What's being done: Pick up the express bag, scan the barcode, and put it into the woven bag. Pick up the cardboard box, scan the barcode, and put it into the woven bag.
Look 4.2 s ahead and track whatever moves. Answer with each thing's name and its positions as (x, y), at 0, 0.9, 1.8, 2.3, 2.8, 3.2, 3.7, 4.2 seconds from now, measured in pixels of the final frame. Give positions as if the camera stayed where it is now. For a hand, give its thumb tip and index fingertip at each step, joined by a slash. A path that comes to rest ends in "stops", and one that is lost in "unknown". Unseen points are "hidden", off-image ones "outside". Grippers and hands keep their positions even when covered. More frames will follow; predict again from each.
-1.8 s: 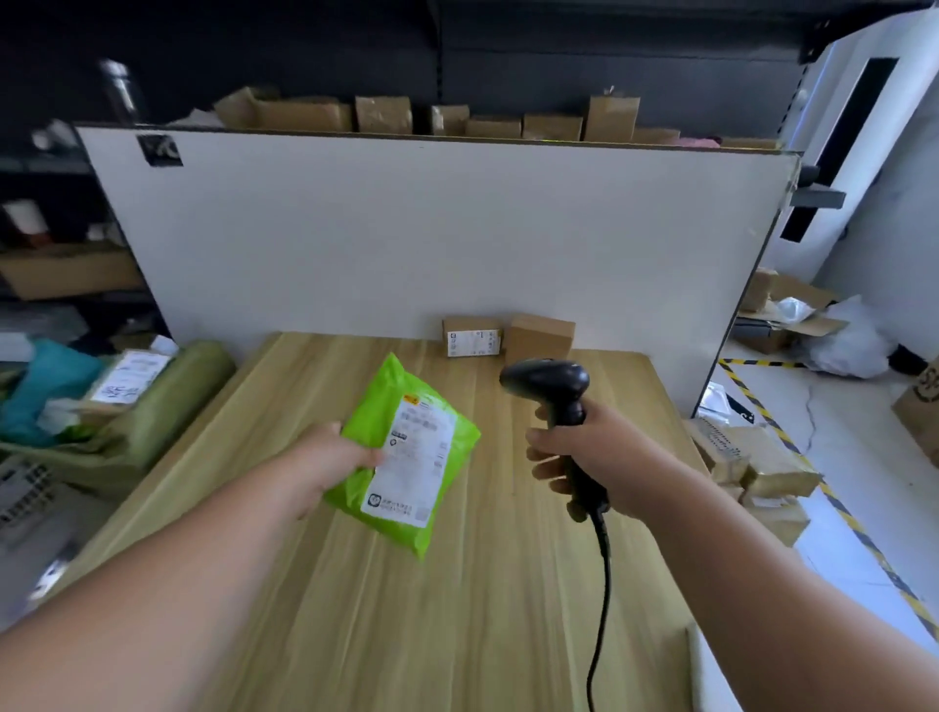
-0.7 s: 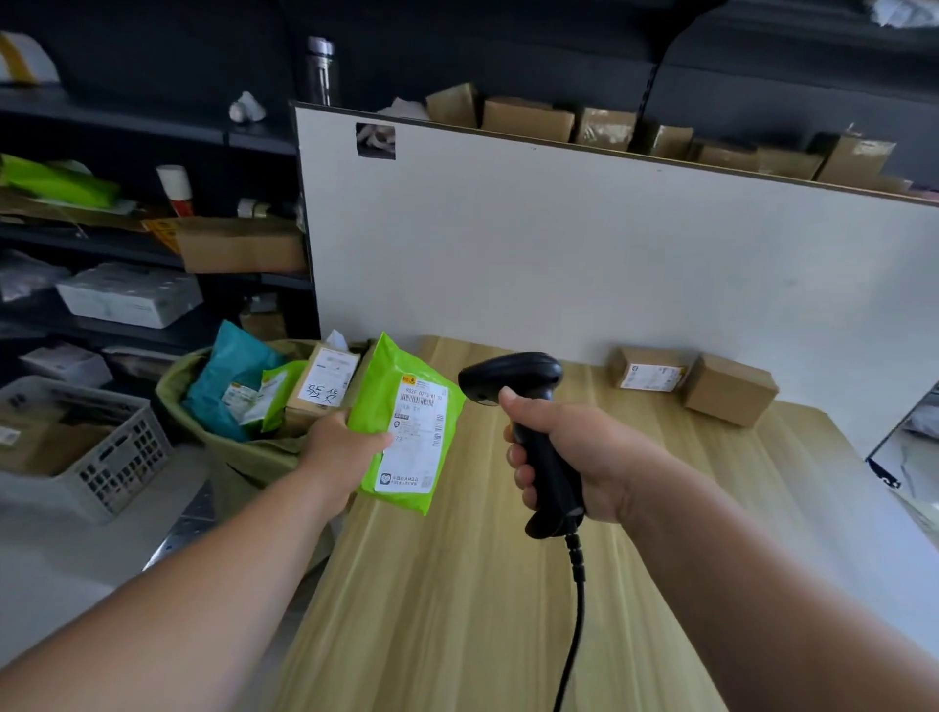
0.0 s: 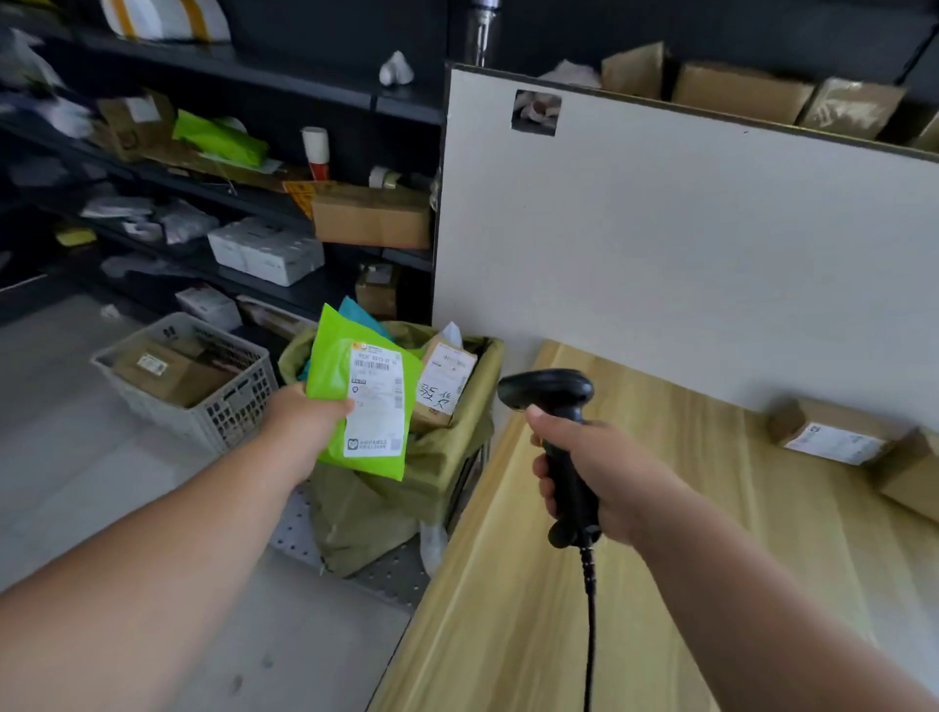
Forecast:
bright green express bag: (364, 393) (347, 360) stops
black barcode scanner: (558, 414) (515, 369) outside outside outside outside outside outside
small narrow cardboard box: (832, 433) (832, 433) (832, 433) (832, 433) (798, 431) (810, 458) (760, 474) (615, 479)
left hand: (354, 404)/(344, 392) (407, 363)/(383, 314) (916, 514)/(873, 451) (863, 451)/(841, 404) (811, 446)/(795, 405) (858, 490)/(821, 468) (824, 543)/(778, 489) (648, 592)/(605, 505)
right hand: (521, 409)/(529, 438) (489, 363)/(495, 386) outside outside outside outside outside outside

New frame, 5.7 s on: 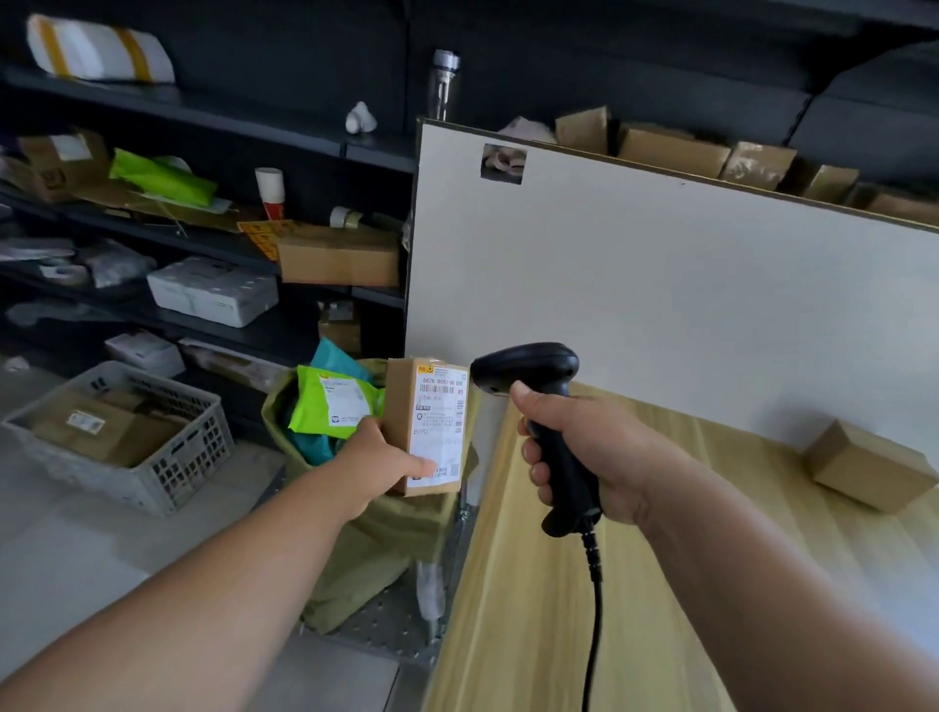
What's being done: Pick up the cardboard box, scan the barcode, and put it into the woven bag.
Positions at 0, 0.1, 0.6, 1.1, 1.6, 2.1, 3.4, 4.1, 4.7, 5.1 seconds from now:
black barcode scanner: (541, 393) (505, 377) (499, 378) (570, 414) outside outside outside outside outside outside
small narrow cardboard box: (427, 426) (409, 414) (365, 375) (364, 390) hidden hidden hidden hidden (371, 401) (371, 401)
larger cardboard box: (871, 465) (871, 465) (871, 465) (871, 465) (871, 465) (871, 465) (873, 487) outside outside (800, 576)
left hand: (433, 468)/(399, 432) (411, 450)/(380, 420) (370, 386)/(349, 383) (441, 390)/(419, 361) (879, 606)/(830, 518) outside (871, 466)/(855, 446) outside outside (895, 600)/(838, 556)
right hand: (505, 385)/(521, 429) (469, 364)/(482, 403) (467, 366)/(475, 393) (540, 404)/(550, 432) outside outside outside outside outside outside

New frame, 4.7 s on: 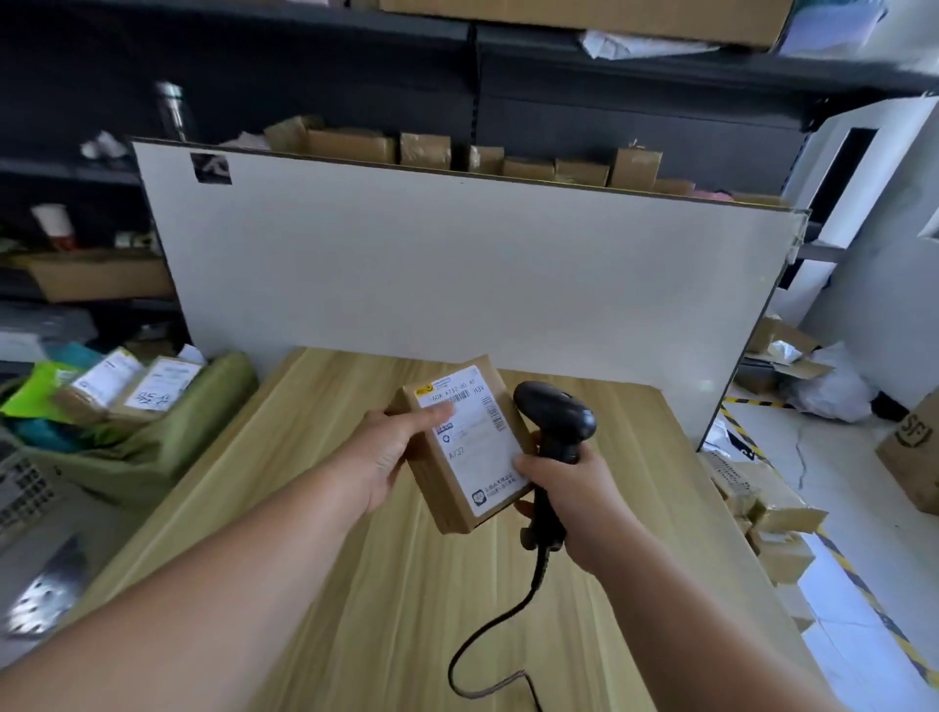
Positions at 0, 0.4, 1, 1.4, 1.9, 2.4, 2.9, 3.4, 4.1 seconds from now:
black barcode scanner: (558, 435) (412, 383) (263, 356) (263, 351) (303, 349) (347, 431) (311, 511) (319, 509) (319, 509)
larger cardboard box: (467, 443) (299, 409) (198, 400) (200, 403) (232, 397) (218, 423) (163, 454) outside outside
left hand: (453, 414)/(442, 410) (293, 393)/(274, 378) (193, 384)/(179, 367) (193, 386)/(181, 373) (229, 383)/(223, 371) (223, 410)/(204, 391) (163, 439)/(145, 419) outside outside
right hand: (515, 461)/(529, 444) (359, 400)/(374, 397) (195, 367)/(220, 376) (196, 360)/(221, 371) (245, 355)/(269, 370) (327, 453)/(337, 443) (302, 541)/(324, 515) (103, 428)/(162, 426) outside/(7, 351)

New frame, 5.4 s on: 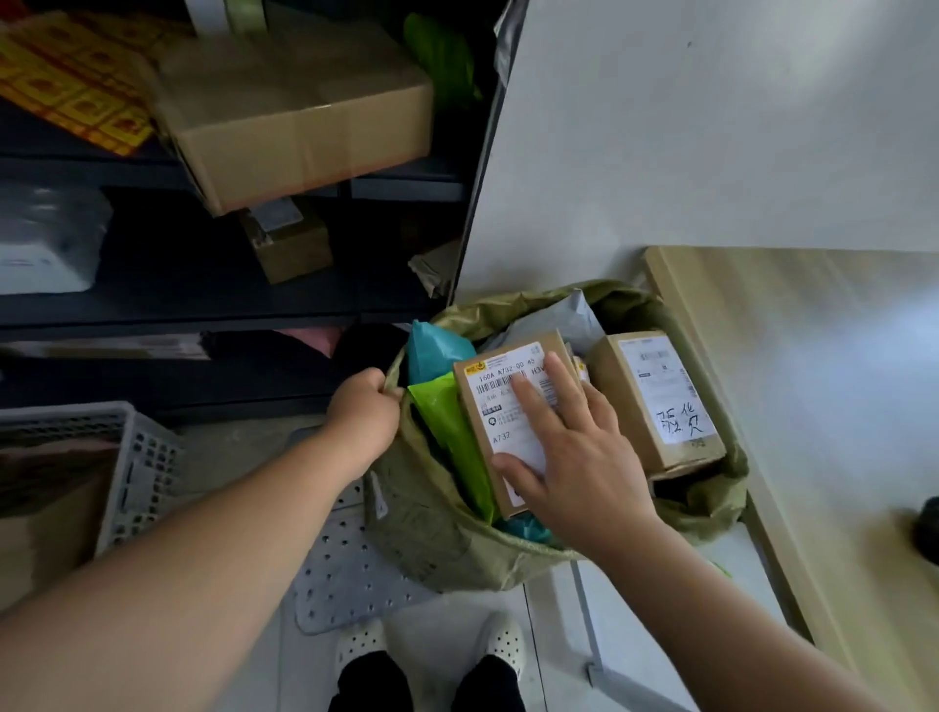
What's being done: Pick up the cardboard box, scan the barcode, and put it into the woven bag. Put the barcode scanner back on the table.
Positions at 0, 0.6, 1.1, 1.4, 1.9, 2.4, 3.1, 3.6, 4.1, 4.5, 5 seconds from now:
small narrow cardboard box: (578, 368) (557, 434) (535, 413) (522, 413) (528, 447) stops
larger cardboard box: (516, 418) (456, 446) (468, 446) (468, 446) (468, 446) (468, 446) (468, 446) (468, 446) (416, 450) (441, 447) (519, 492)
olive green woven bag: (543, 470) (554, 444) (562, 444) (556, 450) (549, 431) (521, 420) (514, 447) (515, 448) (528, 440) (547, 446) (517, 424)
left hand: (394, 385)/(386, 402) (387, 410)/(370, 427) (496, 331)/(469, 309) (479, 301)/(467, 316) (549, 340)/(527, 298) (563, 542)/(564, 510) (588, 576)/(570, 578) (415, 371)/(361, 322) (387, 318)/(374, 347) (437, 325)/(423, 334) (634, 449)/(622, 354)
right hand: (495, 451)/(516, 368) (446, 466)/(456, 404) (516, 403)/(560, 345) (511, 412)/(545, 362) (566, 413)/(586, 364) (620, 460)/(653, 401) (629, 492)/(649, 443) (478, 466)/(493, 395) (426, 477)/(439, 406) (459, 459)/(467, 405) (692, 509)/(705, 437)

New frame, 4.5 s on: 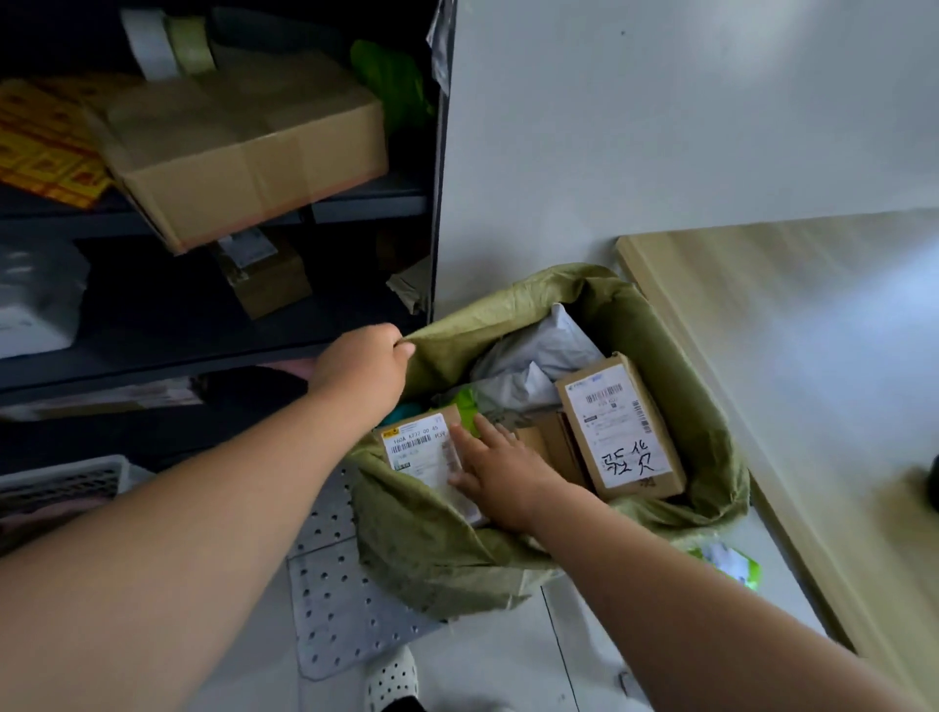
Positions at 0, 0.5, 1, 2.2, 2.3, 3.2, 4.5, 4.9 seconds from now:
black barcode scanner: (933, 484) (933, 484) (933, 484) (933, 484) (933, 484) outside outside outside
larger cardboard box: (428, 460) (506, 495) (506, 495) hidden hidden hidden hidden hidden
olive green woven bag: (543, 448) (510, 429) (510, 429) (510, 429) (510, 429) (510, 429) hidden hidden
left hand: (407, 335)/(395, 347) (610, 433)/(588, 339) outside outside outside outside outside outside
right hand: (447, 470)/(452, 415) (679, 490)/(685, 414) outside outside outside outside outside outside

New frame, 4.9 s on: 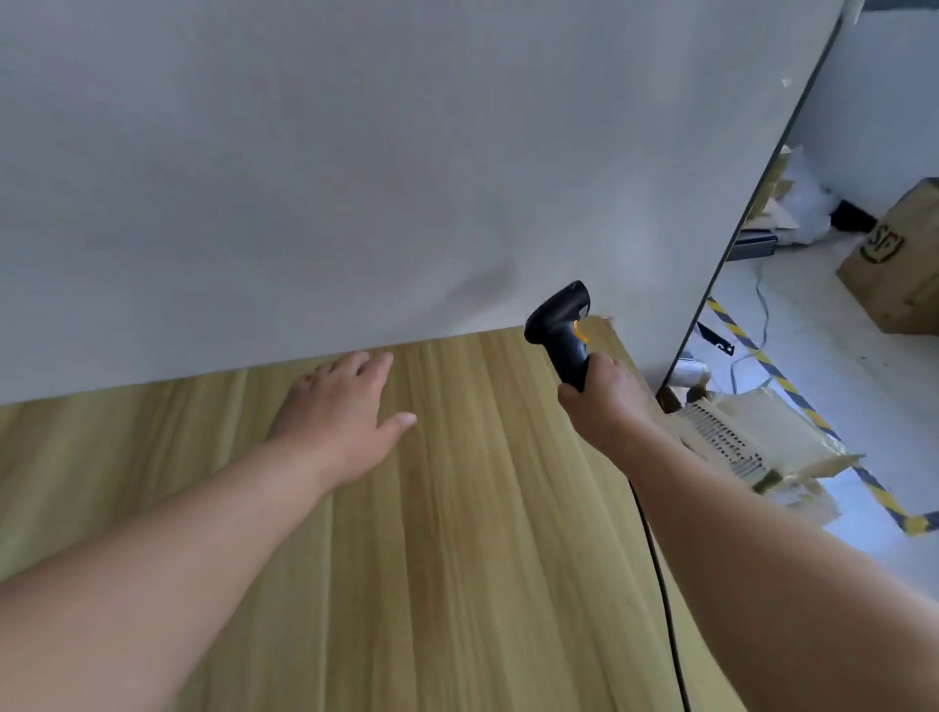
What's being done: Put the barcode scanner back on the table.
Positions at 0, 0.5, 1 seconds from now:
black barcode scanner: (562, 332) (561, 361) (558, 367)
left hand: (415, 404)/(386, 341) (410, 430)/(384, 375) (364, 433)/(331, 367)
right hand: (569, 384)/(586, 377) (557, 403)/(583, 394) (547, 401)/(583, 381)

